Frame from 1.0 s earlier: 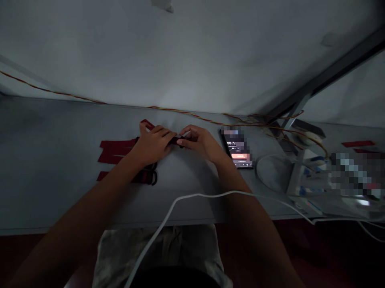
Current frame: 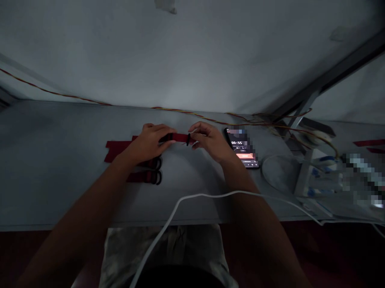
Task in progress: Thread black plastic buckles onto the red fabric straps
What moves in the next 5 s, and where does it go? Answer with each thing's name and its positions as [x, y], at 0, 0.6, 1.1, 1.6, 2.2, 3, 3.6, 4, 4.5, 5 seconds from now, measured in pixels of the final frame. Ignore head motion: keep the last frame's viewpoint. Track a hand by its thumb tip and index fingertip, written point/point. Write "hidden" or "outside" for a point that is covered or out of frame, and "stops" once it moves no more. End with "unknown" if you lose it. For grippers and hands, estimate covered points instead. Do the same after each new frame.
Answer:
red fabric strap: [176, 138] [179, 131] [177, 134] [179, 138] [182, 137] [182, 136] [180, 132] [177, 132] [176, 131] [172, 129]
left hand: [175, 141]/[176, 134] [182, 130]/[181, 125] [182, 126]/[173, 131] [180, 135]/[180, 136] [182, 136]/[184, 136] [184, 145]/[179, 146] [177, 133]/[179, 127] [176, 133]/[175, 133] [175, 133]/[174, 135] [170, 128]/[176, 126]
right hand: [186, 134]/[189, 133] [179, 133]/[180, 134] [180, 132]/[184, 133] [182, 133]/[189, 135] [184, 131]/[181, 133] [186, 127]/[187, 130] [184, 125]/[186, 127] [184, 130]/[183, 129] [179, 131]/[177, 130] [174, 136]/[174, 134]

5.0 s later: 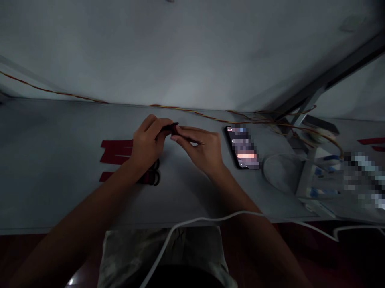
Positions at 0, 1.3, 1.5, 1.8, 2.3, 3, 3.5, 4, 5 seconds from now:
red fabric strap: [170, 128] [176, 129] [176, 140] [173, 151] [178, 135] [173, 135] [163, 129] [125, 130] [123, 133]
left hand: [167, 127]/[174, 125] [179, 133]/[179, 125] [176, 132]/[183, 127] [174, 134]/[178, 133] [183, 138]/[177, 118] [183, 144]/[181, 129] [169, 135]/[170, 124] [134, 132]/[135, 126] [143, 146]/[142, 127]
right hand: [171, 136]/[171, 134] [175, 132]/[176, 127] [181, 130]/[180, 126] [176, 136]/[176, 134] [179, 133]/[180, 121] [182, 139]/[178, 129] [177, 134]/[175, 129] [173, 139]/[171, 136] [158, 153]/[153, 149]

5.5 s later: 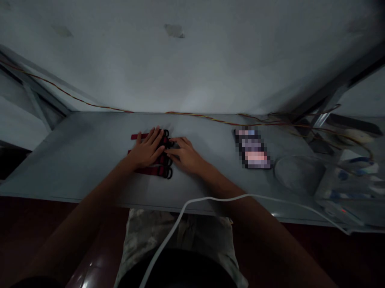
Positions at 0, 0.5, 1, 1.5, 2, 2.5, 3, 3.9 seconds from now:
red fabric strap: [150, 170] [150, 170] [150, 170] [158, 176] [172, 153] [184, 154] [186, 160] [185, 162]
black plastic D-ring: [169, 173] [169, 173] [169, 173] [176, 175] [184, 147] [192, 142] [190, 145] [190, 146]
black plastic slider buckle: [162, 171] [163, 172] [165, 173] [167, 173] [178, 145] [188, 138] [187, 142] [187, 144]
left hand: [162, 147]/[162, 131] [165, 170]/[162, 148] [166, 170]/[163, 147] [161, 177]/[164, 166] [171, 157]/[173, 147] [184, 139]/[183, 145] [183, 142]/[185, 144] [182, 143]/[187, 143]
right hand: [168, 154]/[163, 153] [172, 153]/[163, 146] [175, 153]/[169, 148] [170, 180]/[170, 168] [175, 154]/[175, 144] [190, 142]/[188, 137] [187, 145]/[184, 145] [188, 148]/[190, 141]

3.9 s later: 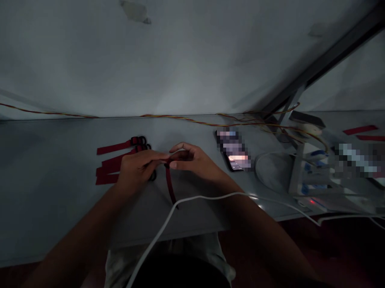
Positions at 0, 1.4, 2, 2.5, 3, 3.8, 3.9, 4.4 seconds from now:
red fabric strap: [168, 176] [175, 168] [174, 154] [175, 157] [163, 159] [195, 128] [180, 135] [165, 157]
black plastic D-ring: [172, 161] [174, 164] [180, 143] [181, 125] stops
black plastic slider buckle: [167, 161] [169, 167] [163, 160] [159, 152] [155, 155] [199, 133] [205, 130] [205, 130]
left hand: [162, 158]/[168, 157] [174, 173]/[168, 171] [167, 166]/[160, 165] [164, 152]/[155, 151] [169, 156]/[166, 151] [189, 137]/[191, 124] [171, 135]/[172, 130] [135, 169]/[141, 163]
right hand: [169, 165]/[171, 153] [169, 157]/[171, 154] [180, 143]/[182, 144] [184, 144]/[180, 136] [176, 150]/[172, 150] [205, 132]/[206, 132] [194, 139]/[191, 139] [195, 147]/[187, 147]

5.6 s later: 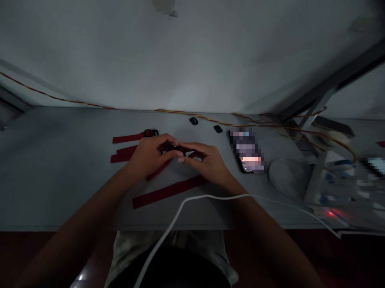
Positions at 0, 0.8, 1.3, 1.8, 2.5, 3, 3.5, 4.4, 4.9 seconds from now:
red fabric strap: [162, 165] [183, 167] [185, 163] [181, 158] [177, 157] [184, 161] [183, 160] [181, 151] [188, 147]
black plastic D-ring: [181, 150] [187, 154] [183, 151] [182, 149] [185, 142] [195, 149] [188, 158] [185, 147] [191, 142]
black plastic slider buckle: [174, 150] [182, 154] [177, 151] [178, 146] [180, 146] [184, 153] [181, 158] [179, 151] [180, 153]
left hand: [183, 152]/[178, 146] [180, 152]/[185, 151] [181, 156]/[180, 153] [173, 147]/[173, 147] [175, 146]/[175, 143] [180, 155]/[181, 155] [182, 164]/[177, 165] [178, 150]/[180, 149] [185, 158]/[184, 154]
right hand: [178, 159]/[177, 143] [182, 157]/[184, 153] [180, 155]/[173, 148] [182, 155]/[177, 146] [183, 148]/[183, 140] [187, 156]/[191, 138] [186, 158]/[185, 142] [184, 149]/[179, 142] [190, 144]/[194, 145]

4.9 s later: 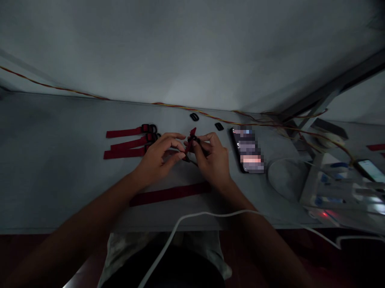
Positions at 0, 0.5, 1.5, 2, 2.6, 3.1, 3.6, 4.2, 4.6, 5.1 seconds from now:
red fabric strap: [190, 146] [176, 156] [183, 141] [248, 123] [166, 166] [164, 180] stops
red fabric strap: [125, 153] [125, 153] [125, 153] [125, 153] [125, 153] [132, 151] [180, 157] [190, 161] stops
black plastic D-ring: [192, 140] [193, 137] [211, 127] stops
black plastic slider buckle: [180, 151] [166, 151] [159, 147] [195, 125] [204, 120] stops
left hand: [186, 157]/[184, 152] [181, 151]/[182, 149] [179, 141]/[181, 141] [209, 125]/[208, 121] [148, 164]/[147, 155] [147, 156]/[151, 139] [189, 148]/[186, 138] [185, 146]/[184, 149] [185, 151]/[187, 150] [184, 151]/[188, 149]
right hand: [191, 141]/[195, 143] [193, 141]/[197, 144] [204, 133]/[201, 134] [280, 118]/[275, 121] [196, 161]/[184, 163] [185, 168]/[175, 168] [192, 144]/[191, 132] [189, 147]/[187, 139] [187, 148]/[185, 143] [188, 146]/[191, 147]

